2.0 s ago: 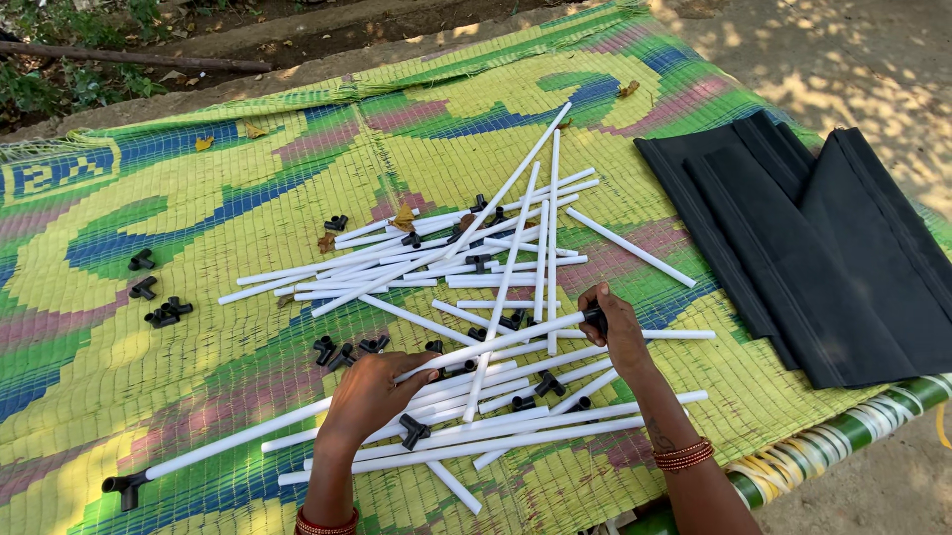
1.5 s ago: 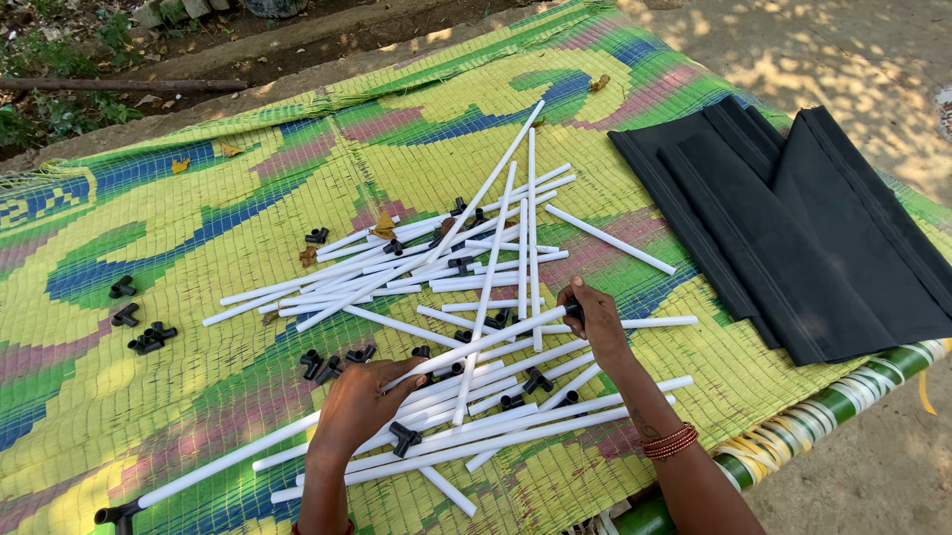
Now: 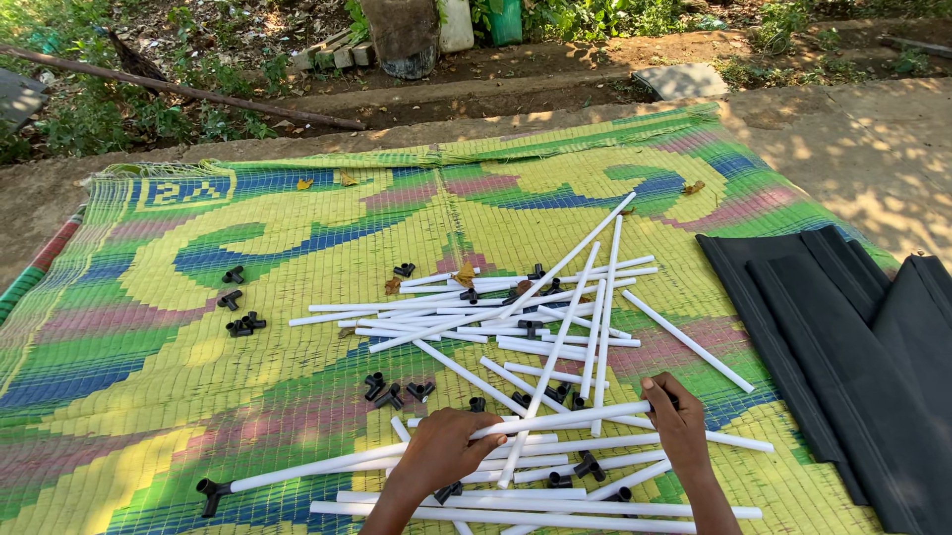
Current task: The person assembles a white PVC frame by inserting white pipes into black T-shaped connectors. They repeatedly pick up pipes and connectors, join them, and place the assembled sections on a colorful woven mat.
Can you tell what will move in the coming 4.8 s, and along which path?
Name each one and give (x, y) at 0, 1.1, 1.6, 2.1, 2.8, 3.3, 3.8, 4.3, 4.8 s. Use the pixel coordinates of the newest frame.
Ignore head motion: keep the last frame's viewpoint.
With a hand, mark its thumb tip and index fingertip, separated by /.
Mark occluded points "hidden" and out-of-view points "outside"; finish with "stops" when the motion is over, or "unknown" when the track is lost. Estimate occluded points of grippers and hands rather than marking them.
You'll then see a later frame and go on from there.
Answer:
white pipe with black connectors on both ends: (442, 443) (437, 442) (430, 444) (413, 438) (433, 442) (431, 439) (441, 435) (430, 429) (426, 422)
left hand: (503, 439)/(500, 424) (511, 454)/(509, 438) (505, 450)/(504, 435) (491, 441)/(488, 428) (505, 450)/(502, 433) (506, 450)/(502, 431) (506, 448)/(502, 428) (500, 440)/(495, 426) (483, 417)/(475, 405)
right hand: (651, 381)/(646, 400) (629, 391)/(617, 405) (616, 388)/(606, 405) (634, 386)/(619, 401) (657, 371)/(633, 382) (650, 376)/(629, 388) (662, 376)/(635, 386) (664, 362)/(630, 388) (646, 392)/(632, 362)

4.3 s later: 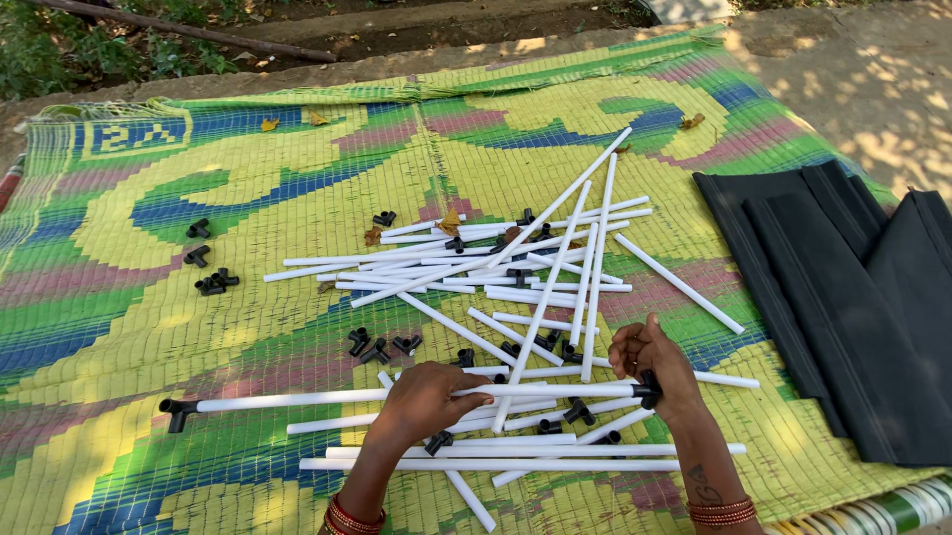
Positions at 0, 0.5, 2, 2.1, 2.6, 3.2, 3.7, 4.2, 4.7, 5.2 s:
white pipe with black connectors on both ends: (416, 394) (411, 388) (420, 394) (424, 398) (437, 404) (425, 404) (426, 392) (430, 372) (418, 364) (411, 374)
left hand: (488, 402)/(483, 387) (471, 380)/(462, 367) (493, 395)/(487, 382) (499, 400)/(493, 385) (503, 411)/(498, 396) (501, 409)/(495, 397) (491, 399)/(487, 386) (481, 381)/(477, 366) (481, 370)/(471, 359) (481, 375)/(470, 360)
right hand: (655, 315)/(620, 342) (638, 347)/(623, 316) (694, 317)/(647, 313) (686, 317)/(640, 316) (661, 322)/(624, 331) (637, 329)/(606, 348) (634, 323)/(611, 342) (622, 328)/(612, 340) (625, 330)/(612, 338) (630, 339)/(613, 334)

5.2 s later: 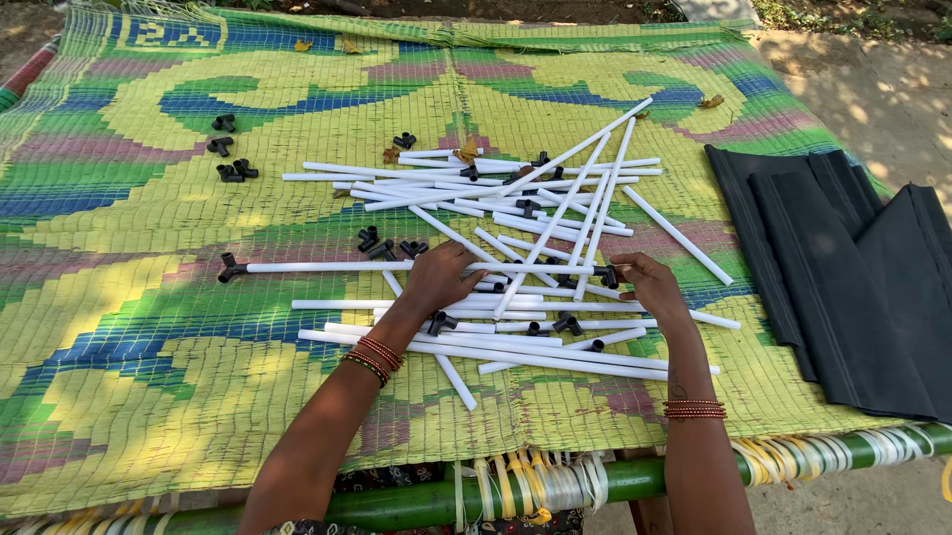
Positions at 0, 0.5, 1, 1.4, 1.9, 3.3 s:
white pipe with black connectors on both ends: (421, 266) (431, 264) (425, 260) (424, 255) (417, 254) (318, 312)
left hand: (485, 274)/(477, 261) (482, 270)/(478, 259) (466, 266)/(471, 254) (462, 261)/(465, 247) (457, 257)/(461, 246) (370, 316)/(384, 293)
right hand: (626, 266)/(611, 262) (605, 269)/(610, 261) (618, 276)/(618, 264) (594, 305)/(599, 294) (592, 301)/(598, 289) (561, 290)/(555, 284)

